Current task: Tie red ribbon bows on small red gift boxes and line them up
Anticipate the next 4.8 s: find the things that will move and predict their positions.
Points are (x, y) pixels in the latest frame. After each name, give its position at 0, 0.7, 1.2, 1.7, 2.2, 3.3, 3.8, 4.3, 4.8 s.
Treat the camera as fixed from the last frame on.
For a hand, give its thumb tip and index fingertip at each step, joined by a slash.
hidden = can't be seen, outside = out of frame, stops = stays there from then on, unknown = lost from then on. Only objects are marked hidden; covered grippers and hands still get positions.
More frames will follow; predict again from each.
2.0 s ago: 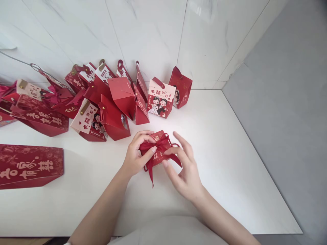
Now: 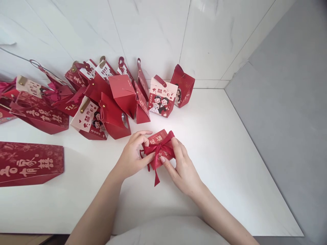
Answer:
left hand: (154, 152)/(146, 151) (151, 142)/(141, 150) (154, 144)/(140, 149) (155, 145)/(143, 149) (150, 139)/(143, 150) (156, 150)/(145, 152) (156, 150)/(145, 152) (145, 142)/(143, 151) (155, 147)/(146, 152)
right hand: (163, 158)/(169, 134) (159, 161)/(164, 136) (161, 159)/(163, 139) (149, 172)/(148, 183) (160, 158)/(146, 180) (145, 184)/(148, 193) (147, 198)/(146, 205) (166, 129)/(163, 136) (161, 145)/(166, 158)

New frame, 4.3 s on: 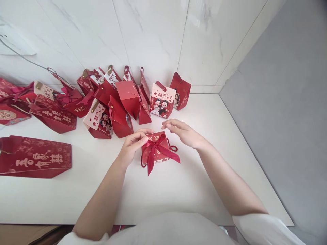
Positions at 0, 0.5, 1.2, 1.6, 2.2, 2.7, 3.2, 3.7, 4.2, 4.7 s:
left hand: (148, 137)/(146, 145) (157, 142)/(148, 147) (159, 148)/(156, 147) (158, 150)/(153, 147) (150, 143)/(147, 147) (145, 146)/(144, 145) (147, 137)/(142, 144) (146, 134)/(142, 143) (143, 137)/(140, 146) (144, 137)/(147, 135)
right hand: (166, 125)/(164, 133) (162, 138)/(167, 151) (165, 135)/(173, 146) (163, 143)/(169, 151) (164, 142)/(166, 149) (164, 144)/(169, 152) (164, 146)/(171, 152) (165, 142)/(171, 149) (166, 139)/(173, 146) (165, 137)/(172, 144)

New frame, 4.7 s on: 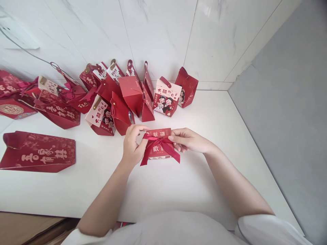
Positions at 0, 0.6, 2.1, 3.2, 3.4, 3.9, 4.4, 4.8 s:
left hand: (146, 136)/(149, 134) (159, 141)/(160, 140) (155, 139)/(159, 138) (156, 142)/(162, 139) (156, 142)/(159, 142) (156, 142)/(152, 149) (153, 141)/(153, 147) (149, 143)/(147, 145)
right hand: (168, 137)/(175, 144) (172, 154)/(183, 162) (169, 145)/(173, 153) (168, 148)/(174, 156) (168, 148)/(174, 156) (168, 146)/(175, 154) (168, 142)/(179, 150) (167, 142)/(177, 150)

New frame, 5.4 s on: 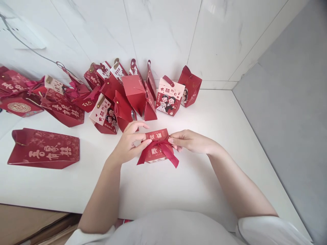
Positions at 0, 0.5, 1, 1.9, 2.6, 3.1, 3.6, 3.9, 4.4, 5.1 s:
left hand: (150, 140)/(147, 146) (150, 136)/(149, 145) (148, 139)/(146, 146) (146, 132)/(149, 139) (153, 138)/(155, 139) (159, 142)/(152, 143) (145, 135)/(147, 127) (155, 136)/(151, 128) (161, 147)/(159, 130) (149, 145)/(147, 135)
right hand: (169, 140)/(176, 150) (171, 134)/(177, 145) (171, 136)/(176, 146) (160, 154)/(151, 136) (165, 155)/(157, 160) (159, 170)/(154, 175) (164, 184)/(170, 185) (174, 136)/(174, 142) (171, 146)/(174, 150) (171, 140)/(171, 141)

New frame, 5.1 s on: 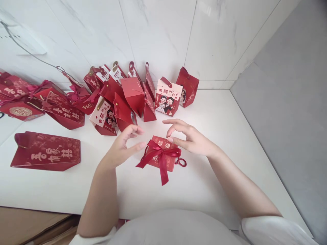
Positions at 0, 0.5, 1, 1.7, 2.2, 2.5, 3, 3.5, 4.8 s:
left hand: (148, 145)/(146, 136) (150, 161)/(141, 166) (155, 141)/(148, 144) (157, 150)/(150, 156) (158, 152)/(153, 159) (159, 153)/(152, 160) (141, 130)/(145, 134) (162, 149)/(156, 123) (151, 141)/(150, 118)
right hand: (169, 140)/(169, 141) (168, 156)/(162, 154) (168, 146)/(160, 140) (175, 141)/(166, 138) (178, 137)/(168, 138) (178, 142)/(167, 142) (174, 154)/(174, 123) (178, 149)/(164, 121) (167, 141)/(166, 117)

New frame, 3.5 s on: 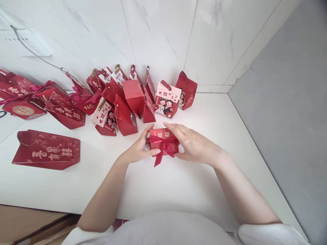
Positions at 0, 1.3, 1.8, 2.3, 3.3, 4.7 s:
left hand: (160, 150)/(155, 124) (150, 142)/(149, 120) (159, 128)/(160, 117) (159, 125)/(158, 117) (160, 124)/(161, 116) (158, 123)/(162, 118)
right hand: (176, 150)/(163, 123) (165, 142)/(165, 119) (172, 129)/(171, 116) unknown

